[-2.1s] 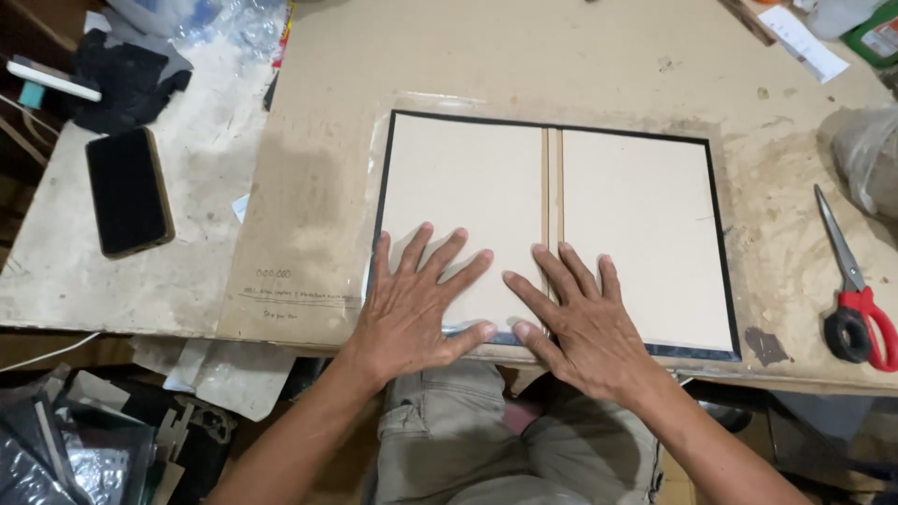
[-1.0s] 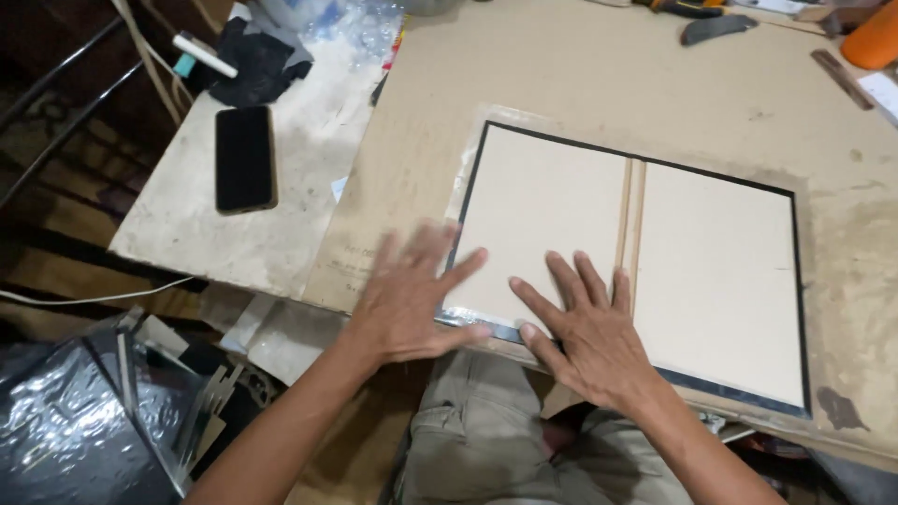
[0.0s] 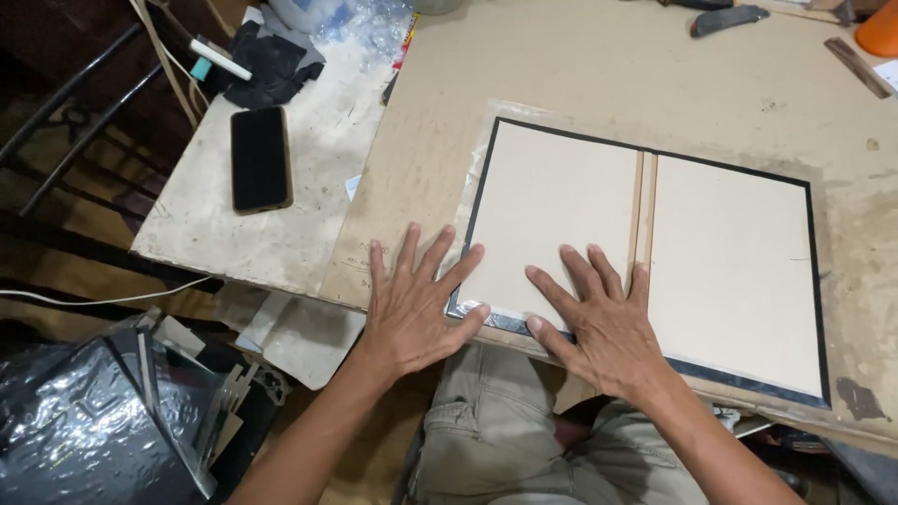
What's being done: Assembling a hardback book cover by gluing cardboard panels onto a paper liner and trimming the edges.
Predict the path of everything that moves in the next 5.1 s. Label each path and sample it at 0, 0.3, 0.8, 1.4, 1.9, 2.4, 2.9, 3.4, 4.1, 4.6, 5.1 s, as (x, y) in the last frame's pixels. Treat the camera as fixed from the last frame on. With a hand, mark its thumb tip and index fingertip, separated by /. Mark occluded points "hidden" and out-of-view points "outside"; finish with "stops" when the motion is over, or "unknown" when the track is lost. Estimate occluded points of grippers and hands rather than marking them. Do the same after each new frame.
left hand: (485, 310)/(480, 251) (492, 312)/(485, 254) (467, 314)/(462, 253) (544, 303)/(540, 244) (615, 360)/(584, 268) (620, 343)/(588, 265) (673, 360)/(673, 297) (699, 339)/(676, 286) (714, 359)/(677, 289) (615, 213)/(637, 187) (609, 145)/(605, 147)
right hand: (528, 327)/(529, 277) (530, 325)/(530, 274) (535, 320)/(529, 276) (518, 347)/(532, 273) (633, 367)/(673, 301) (638, 338)/(683, 288) (668, 349)/(676, 282) outside (772, 378)/(821, 334) (861, 436)/(858, 415) (562, 458)/(547, 454)

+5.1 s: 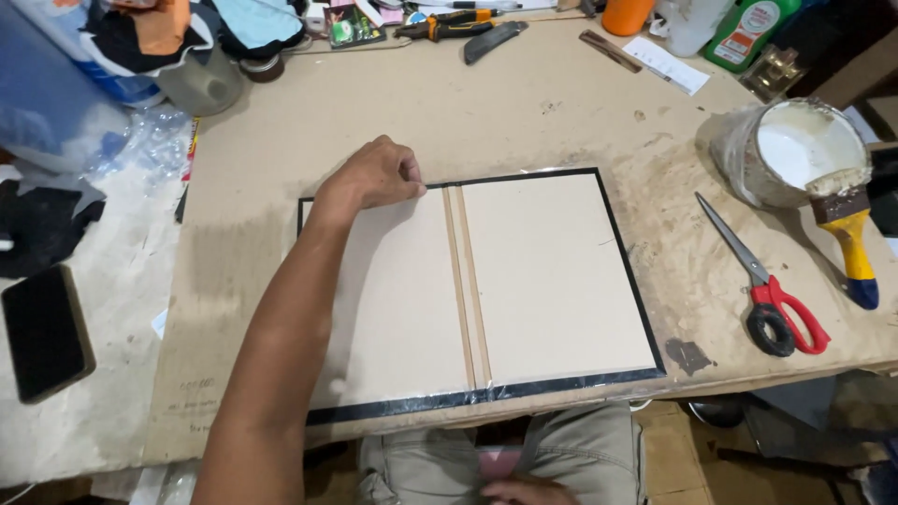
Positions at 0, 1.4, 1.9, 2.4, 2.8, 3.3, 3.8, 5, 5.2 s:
black-edged cardboard book cover: (467, 286) (434, 353) (486, 322) (486, 322) (486, 322) (486, 322) (486, 322) (468, 337) (464, 340)
red and black scissors: (763, 285) (799, 298) (673, 403) outside outside outside hidden outside outside
left hand: (415, 188)/(413, 191) (426, 462)/(443, 466) (437, 467)/(448, 463) (317, 490)/(337, 493) (327, 495)/(337, 504) (310, 499)/outside (474, 459)/(495, 463) (647, 430)/(636, 453) (650, 436)/(668, 424)
right hand: (493, 492)/(482, 492) (777, 330)/(801, 321) (738, 400)/(743, 393) outside outside outside unknown

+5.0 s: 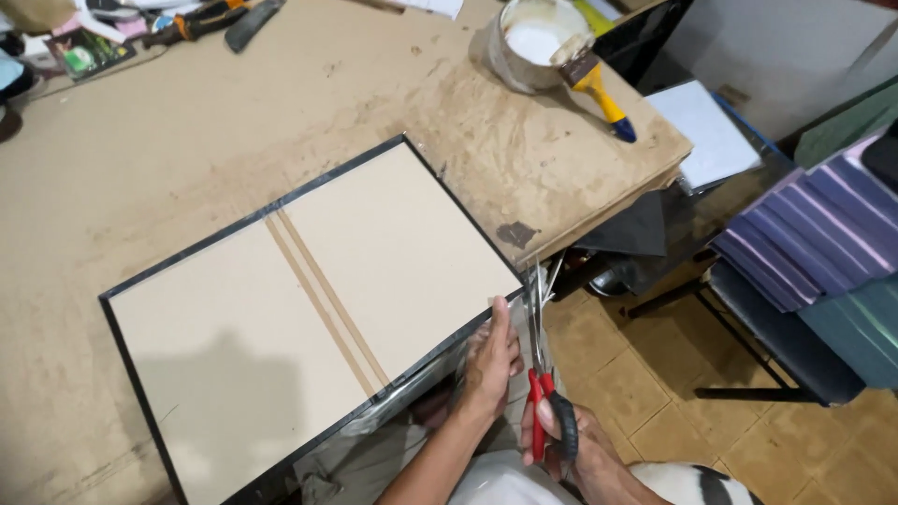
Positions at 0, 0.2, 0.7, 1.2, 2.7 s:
red and black scissors: (539, 372) (533, 376) (531, 380) (585, 397) (505, 239)
left hand: (500, 303)/(506, 328) (501, 306)/(524, 294) (501, 304)/(525, 292) (551, 292)/(550, 303) (410, 386)/(454, 363)
right hand: (539, 402)/(521, 436) (530, 408)/(515, 435) (519, 414)/(513, 438) (581, 440)/(574, 430) (480, 391)/(455, 377)

